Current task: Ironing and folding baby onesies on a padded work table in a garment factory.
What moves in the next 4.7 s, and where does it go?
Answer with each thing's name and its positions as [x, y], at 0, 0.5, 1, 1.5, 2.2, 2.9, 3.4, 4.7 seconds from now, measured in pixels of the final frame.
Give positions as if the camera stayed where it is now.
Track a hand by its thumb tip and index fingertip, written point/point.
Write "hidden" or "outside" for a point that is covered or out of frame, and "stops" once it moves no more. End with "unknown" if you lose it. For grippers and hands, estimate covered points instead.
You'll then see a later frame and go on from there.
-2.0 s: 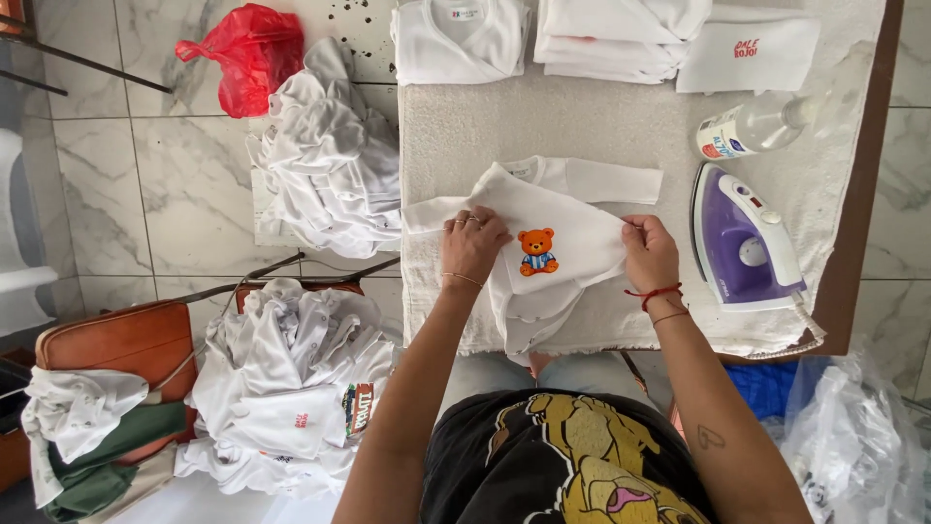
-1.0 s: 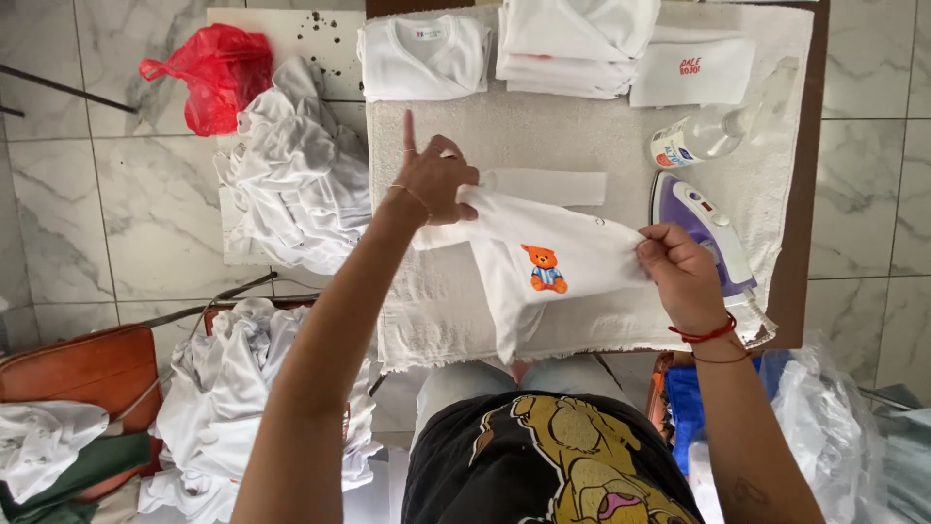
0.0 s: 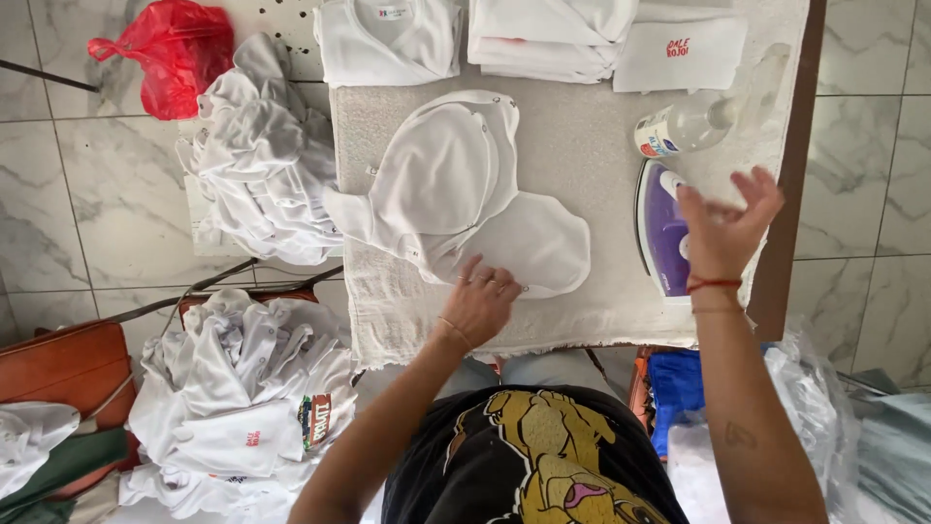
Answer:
clear spray bottle: [689, 124] [696, 122] [670, 369] [614, 365] [621, 123] stops
purple and white iron: [669, 230] [669, 230] [669, 230] [669, 230] [669, 230] [669, 230] [669, 230] [580, 251]
left hand: [503, 295]/[520, 286] [536, 310]/[556, 292] [540, 349]/[542, 353] [494, 377]/[498, 376] [520, 331]/[524, 325] [559, 215]/[550, 186] [576, 205]/[571, 208] [512, 336]/[512, 335]
right hand: [686, 189]/[754, 171] [719, 96]/[738, 63] [640, 340]/[638, 318] [582, 364]/[586, 347] [620, 144]/[700, 83] [583, 240]/[589, 239] [590, 236]/[592, 231] [579, 260]/[584, 227]

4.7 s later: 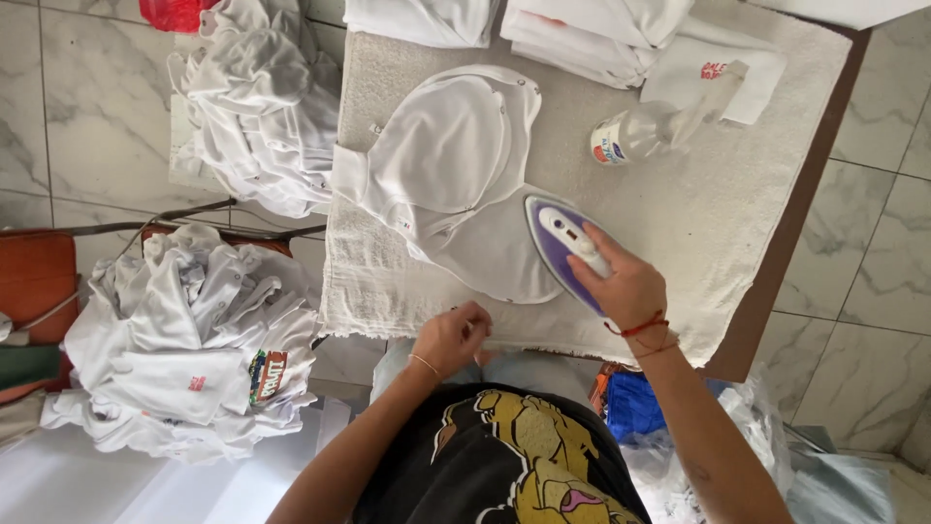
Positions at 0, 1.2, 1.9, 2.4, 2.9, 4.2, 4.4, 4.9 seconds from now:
white baby onesie with teddy bear print: [454, 186] [453, 189] [446, 183] [448, 191] [453, 186] [471, 191] stops
purple and white iron: [576, 255] [541, 294] [490, 275] [561, 252] [528, 250] [597, 267] [584, 299] [563, 297]
left hand: [488, 327]/[489, 326] [447, 275]/[442, 285] [415, 246]/[403, 247] [413, 245]/[406, 247] [411, 241]/[404, 245] stops
right hand: [573, 263]/[584, 231] [534, 323]/[522, 291] [469, 294]/[459, 256] [557, 262]/[557, 225] [517, 266]/[509, 229] [594, 270]/[615, 242] [575, 309]/[587, 279] [553, 317]/[549, 286]

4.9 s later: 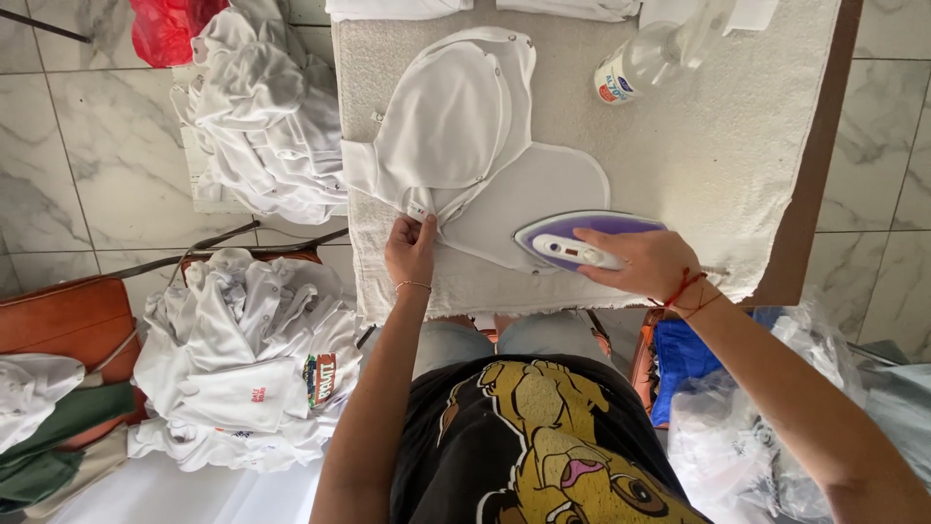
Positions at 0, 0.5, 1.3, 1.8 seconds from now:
white baby onesie with teddy bear print: [476, 157] [457, 152] [465, 151] [485, 154]
purple and white iron: [589, 246] [548, 209] [578, 180] [648, 231]
right hand: [582, 267]/[573, 237] [551, 249]/[524, 238] [582, 217]/[556, 207] [645, 256]/[614, 247]

